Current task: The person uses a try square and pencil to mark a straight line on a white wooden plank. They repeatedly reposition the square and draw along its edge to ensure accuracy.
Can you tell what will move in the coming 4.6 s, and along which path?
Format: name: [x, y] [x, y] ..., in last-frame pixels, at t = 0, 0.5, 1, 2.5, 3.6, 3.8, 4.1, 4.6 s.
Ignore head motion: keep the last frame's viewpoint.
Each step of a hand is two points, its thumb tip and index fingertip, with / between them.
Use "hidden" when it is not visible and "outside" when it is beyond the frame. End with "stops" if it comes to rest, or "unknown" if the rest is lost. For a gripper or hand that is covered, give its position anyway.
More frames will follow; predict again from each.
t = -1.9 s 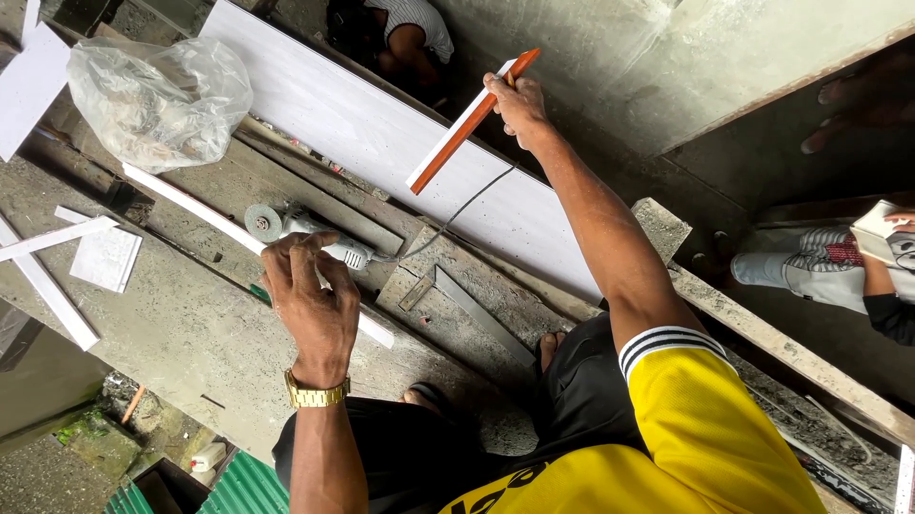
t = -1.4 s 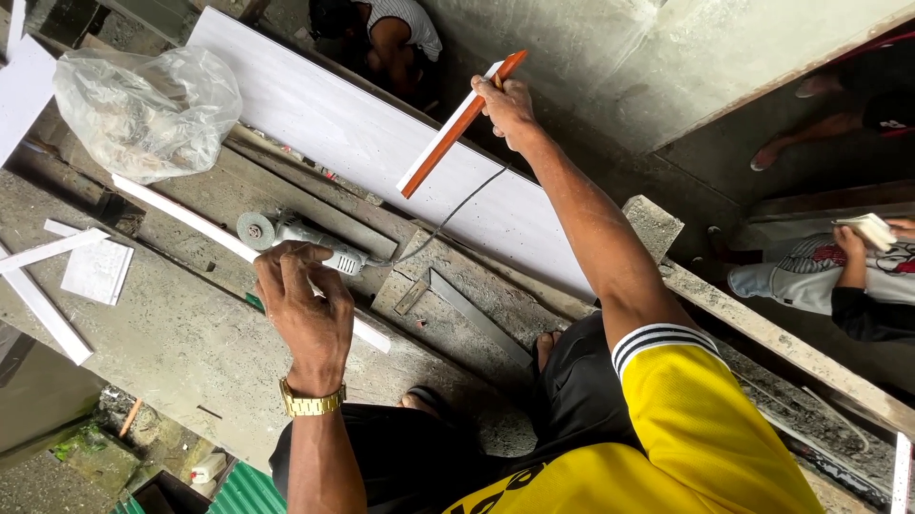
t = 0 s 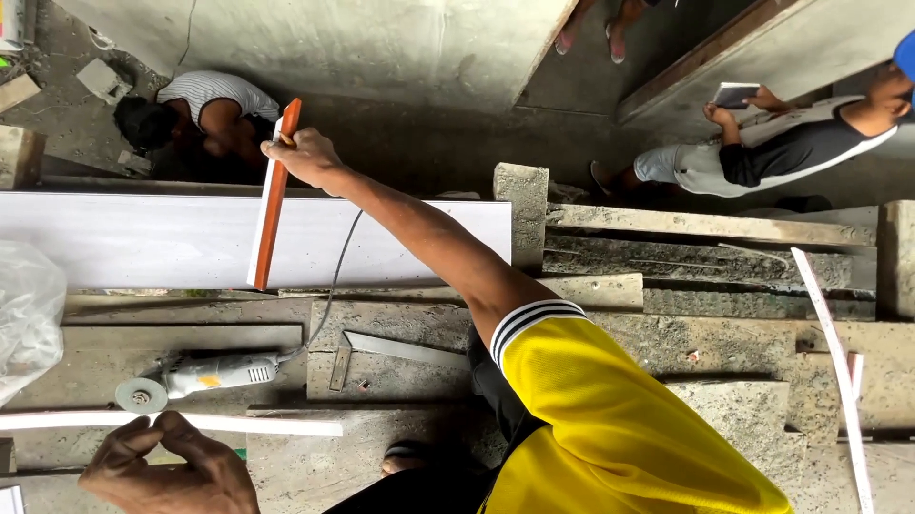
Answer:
left hand: [154, 420]/[161, 442] [152, 422]/[149, 433] [137, 443]/[149, 439] [144, 441]/[159, 439] [152, 436]/[167, 435] [155, 442]/[168, 433] [143, 435]/[160, 428] [154, 438]/[168, 435]

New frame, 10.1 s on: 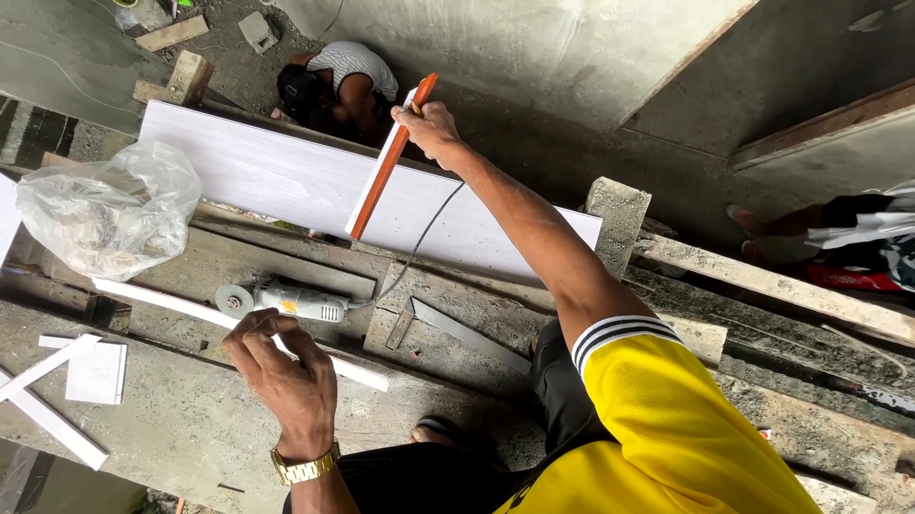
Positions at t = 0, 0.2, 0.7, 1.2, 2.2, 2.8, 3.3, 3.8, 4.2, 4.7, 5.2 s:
left hand: [273, 337]/[287, 327] [275, 337]/[288, 325] [279, 338]/[291, 326] [283, 338]/[294, 325] [295, 332]/[306, 329] [300, 332]/[311, 328] [305, 330]/[316, 328] [322, 321]/[328, 321] [338, 315]/[342, 313] [352, 314]/[358, 307] [353, 323]/[368, 312]

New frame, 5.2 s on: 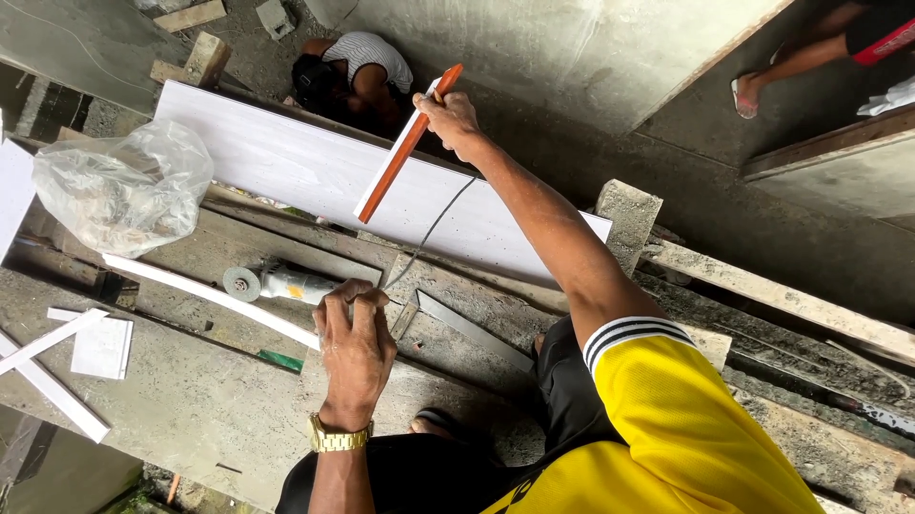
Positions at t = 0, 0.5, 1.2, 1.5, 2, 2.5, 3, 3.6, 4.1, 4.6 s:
left hand: [366, 309]/[381, 299] [373, 322]/[391, 299] [449, 317]/[443, 317] [470, 337]/[470, 345] [467, 339]/[474, 339] stops

